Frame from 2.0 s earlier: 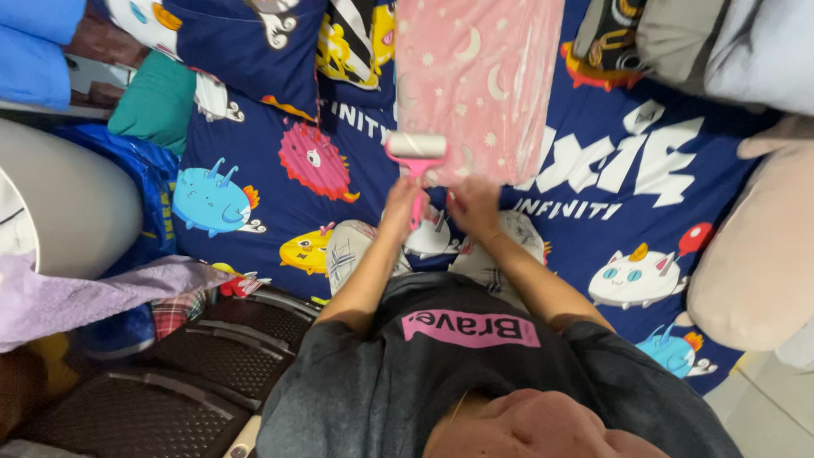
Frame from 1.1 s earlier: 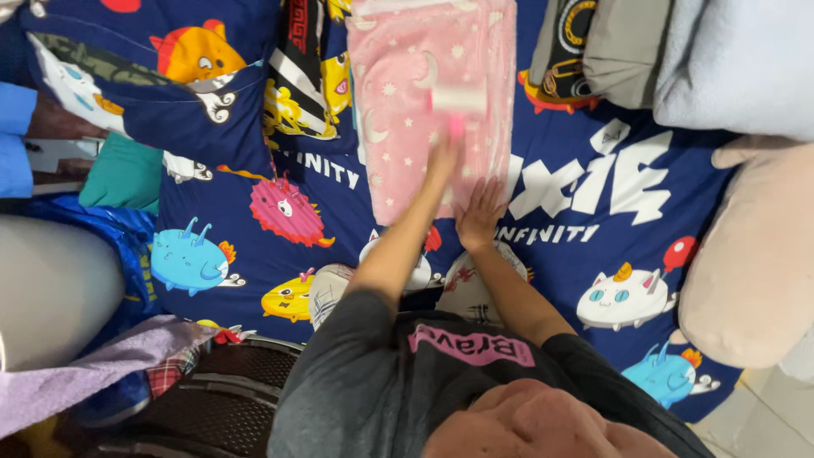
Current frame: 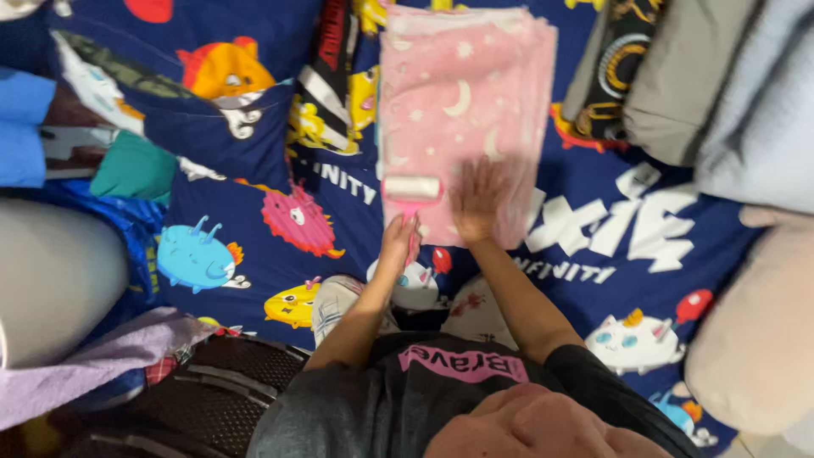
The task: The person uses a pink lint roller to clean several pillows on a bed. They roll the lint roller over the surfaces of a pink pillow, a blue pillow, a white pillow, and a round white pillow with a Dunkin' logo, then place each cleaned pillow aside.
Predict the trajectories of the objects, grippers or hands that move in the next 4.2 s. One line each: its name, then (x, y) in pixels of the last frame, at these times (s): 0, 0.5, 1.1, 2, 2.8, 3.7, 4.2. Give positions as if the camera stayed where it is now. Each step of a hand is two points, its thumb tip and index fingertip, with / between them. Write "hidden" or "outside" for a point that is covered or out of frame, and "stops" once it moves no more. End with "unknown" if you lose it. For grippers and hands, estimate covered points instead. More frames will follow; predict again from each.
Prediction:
pink lint roller: (412, 197) (411, 152) outside (403, 243) (404, 227) (331, 202) (335, 202)
folded pink moon-print blanket: (464, 121) (464, 121) (464, 121) (464, 121) (460, 173) (453, 140) (501, 233)
left hand: (416, 215)/(419, 219) (415, 164)/(419, 168) (440, 29)/(445, 36) (404, 261)/(407, 262) (393, 234)/(382, 242) (332, 211)/(322, 206) (395, 168)/(437, 159)
right hand: (452, 200)/(474, 170) (446, 180)/(466, 151) (477, 122)/(499, 92) (472, 125)/(497, 94) (494, 193)/(524, 192) (473, 204)/(459, 188) (532, 266)/(518, 234)

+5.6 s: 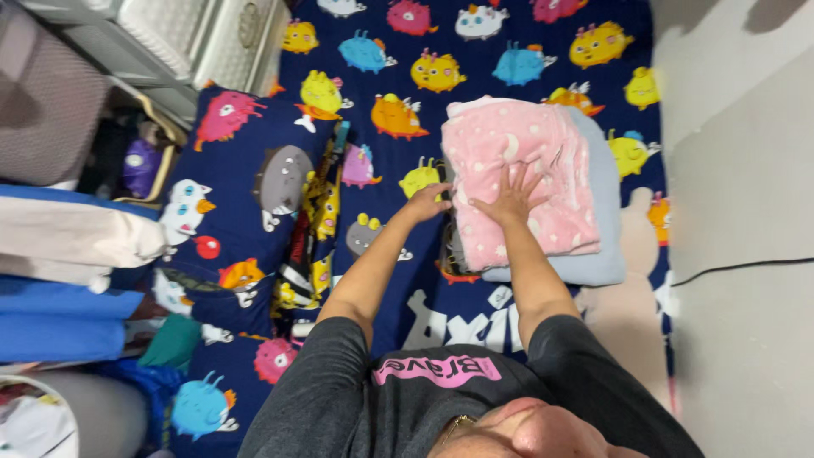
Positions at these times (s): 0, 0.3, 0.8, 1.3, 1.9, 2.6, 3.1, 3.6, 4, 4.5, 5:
folded pink moon-print blanket: (519, 181) (517, 179) (537, 170) (532, 173) (523, 132) (523, 132) (523, 132) hidden hidden hidden hidden
navy pillow with white cat and pink monster print: (242, 210) (242, 210) (242, 210) (242, 210) (220, 161) (210, 171) (213, 156) (221, 171) (222, 133) (268, 31) outside
left hand: (450, 208)/(450, 187) (404, 212)/(405, 193) (481, 186)/(511, 164) (479, 200)/(504, 178) (303, 121)/(294, 112) (221, 175)/(197, 176) (233, 174)/(209, 172) (192, 270)/(182, 296) (186, 266)/(199, 273) (201, 100)/(196, 120) outside
right hand: (470, 207)/(508, 163) (470, 205)/(506, 161) (491, 199)/(532, 166) (484, 193)/(523, 166) (449, 138)/(462, 105) (275, 145)/(267, 106) (283, 135)/(284, 109) (275, 121)/(275, 118) (292, 89)/(288, 91) (397, 26)/(402, 24) (431, 8)/(444, 0)

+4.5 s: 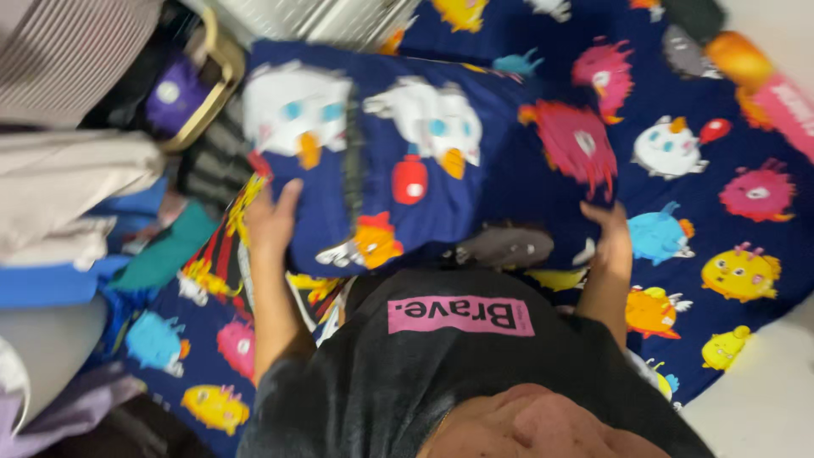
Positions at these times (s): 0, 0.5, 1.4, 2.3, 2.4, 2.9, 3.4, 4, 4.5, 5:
navy pillow with white cat and pink monster print: (432, 165) (597, 79) (578, 39) (569, 44) (569, 44) (569, 44) (569, 44) hidden hidden hidden
black, red and gold striped pillow: (248, 248) (248, 248) (248, 248) (309, 205) (308, 212) (308, 214) (431, 166) (581, 29) (579, 27) (582, 20)
left hand: (297, 186)/(279, 184) outside (508, 71)/(490, 35) (313, 177)/(299, 165) (264, 228)/(248, 223) (247, 289)/(226, 303) (352, 189)/(342, 172) outside (545, 67)/(557, 2) (541, 64)/(549, 4)
right hand: (584, 208)/(591, 189) (640, 177)/(662, 165) (604, 126)/(648, 132) (449, 135)/(448, 125) (392, 155)/(400, 136) (356, 193)/(355, 177) (537, 190)/(547, 174) (636, 104)/(707, 103) (552, 89)/(606, 47) (543, 84)/(596, 42)

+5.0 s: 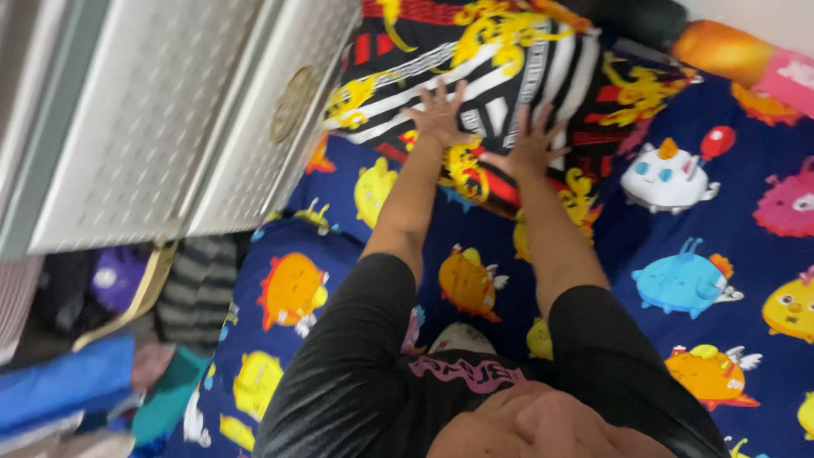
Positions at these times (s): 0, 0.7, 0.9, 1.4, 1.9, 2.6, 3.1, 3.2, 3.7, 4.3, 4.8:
black, red and gold striped pillow: (496, 95) (480, 73) stops
navy pillow with orange and yellow monster print: (273, 337) (298, 332) (299, 324) (276, 355) (474, 255) (515, 164) (675, 217) (736, 248) outside (763, 232) (763, 232)
left hand: (474, 144)/(462, 82) (271, 416)/(240, 433) (261, 417)/(247, 426) (223, 440)/(220, 431) (321, 308)/(318, 288) (336, 158)/(343, 141) (517, 154)/(520, 139) (568, 167)/(577, 153) (690, 197)/(684, 168) (624, 241)/(619, 208) (570, 237)/(589, 225)
right hand: (482, 163)/(528, 104) (357, 287)/(361, 249) (354, 295)/(371, 251) (346, 355)/(344, 322) (612, 378)/(639, 336) (613, 307)/(650, 287) (808, 407)/outside outside outside (582, 237)/(623, 207) (579, 213)/(618, 200)

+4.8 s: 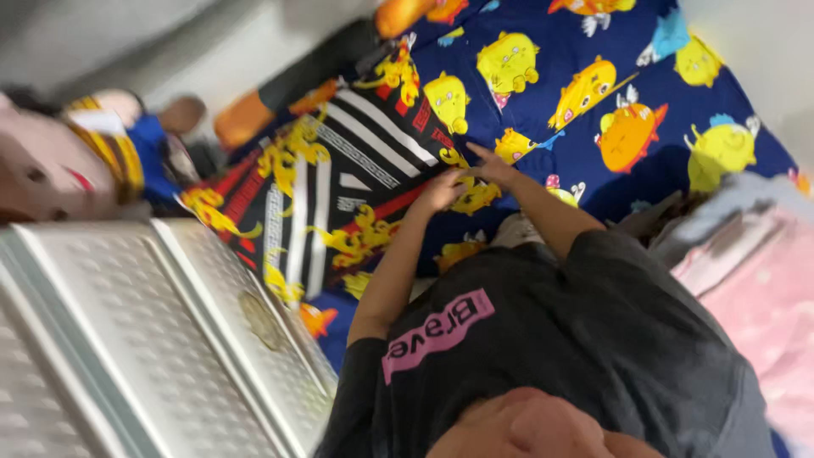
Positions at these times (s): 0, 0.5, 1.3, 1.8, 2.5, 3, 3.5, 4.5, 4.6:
folded pink moon-print blanket: (766, 312) (766, 312) (779, 346) (793, 358) (561, 107) (539, 66) (537, 59) stops
light blue pillow: (731, 204) (731, 204) (731, 204) (731, 204) (731, 204) (731, 204) outside outside outside
left hand: (469, 188)/(467, 170) (576, 214)/(582, 201) (729, 301)/(713, 271) (737, 315)/(741, 309) (507, 143)/(498, 125) (488, 123)/(470, 111) (695, 225)/(678, 224) (704, 210)/(704, 220) (679, 200)/(688, 202)
right hand: (455, 173)/(461, 142) (623, 233)/(647, 218) (790, 409)/(776, 398) outside (647, 90)/(663, 67) (666, 102)/(712, 72) (770, 315)/(801, 325) outside outside

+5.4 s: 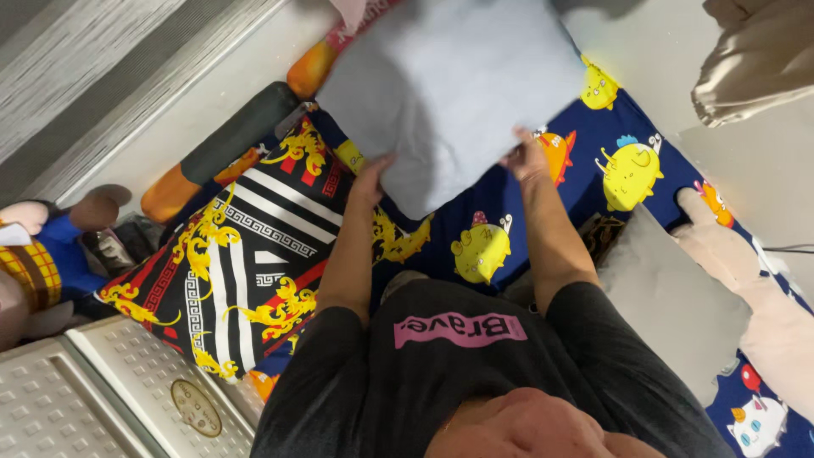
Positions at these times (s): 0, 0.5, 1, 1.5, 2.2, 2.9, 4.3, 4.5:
light blue pillow: (452, 89) (449, 97) (463, 107) (446, 113) stops
gray square pillow: (668, 305) (668, 305) (668, 305) (700, 334) (485, 155) outside (403, 29) (403, 29)
black pillow with ring and gold chain print: (603, 235) (603, 235) (603, 235) (603, 235) (603, 235) (603, 235) (603, 235) (624, 308)
left hand: (391, 159)/(398, 157) (443, 175)/(430, 125) (443, 177)/(426, 131) (605, 307)/(597, 293) (432, 178)/(403, 153) outside (538, 251)/(536, 233) (574, 298)/(570, 279)
right hand: (516, 133)/(510, 129) (429, 155)/(441, 102) (481, 186)/(491, 153) (719, 345)/(724, 350) (564, 172)/(546, 165) (413, 64)/(441, 26) (609, 264)/(636, 252) (671, 322)/(687, 336)

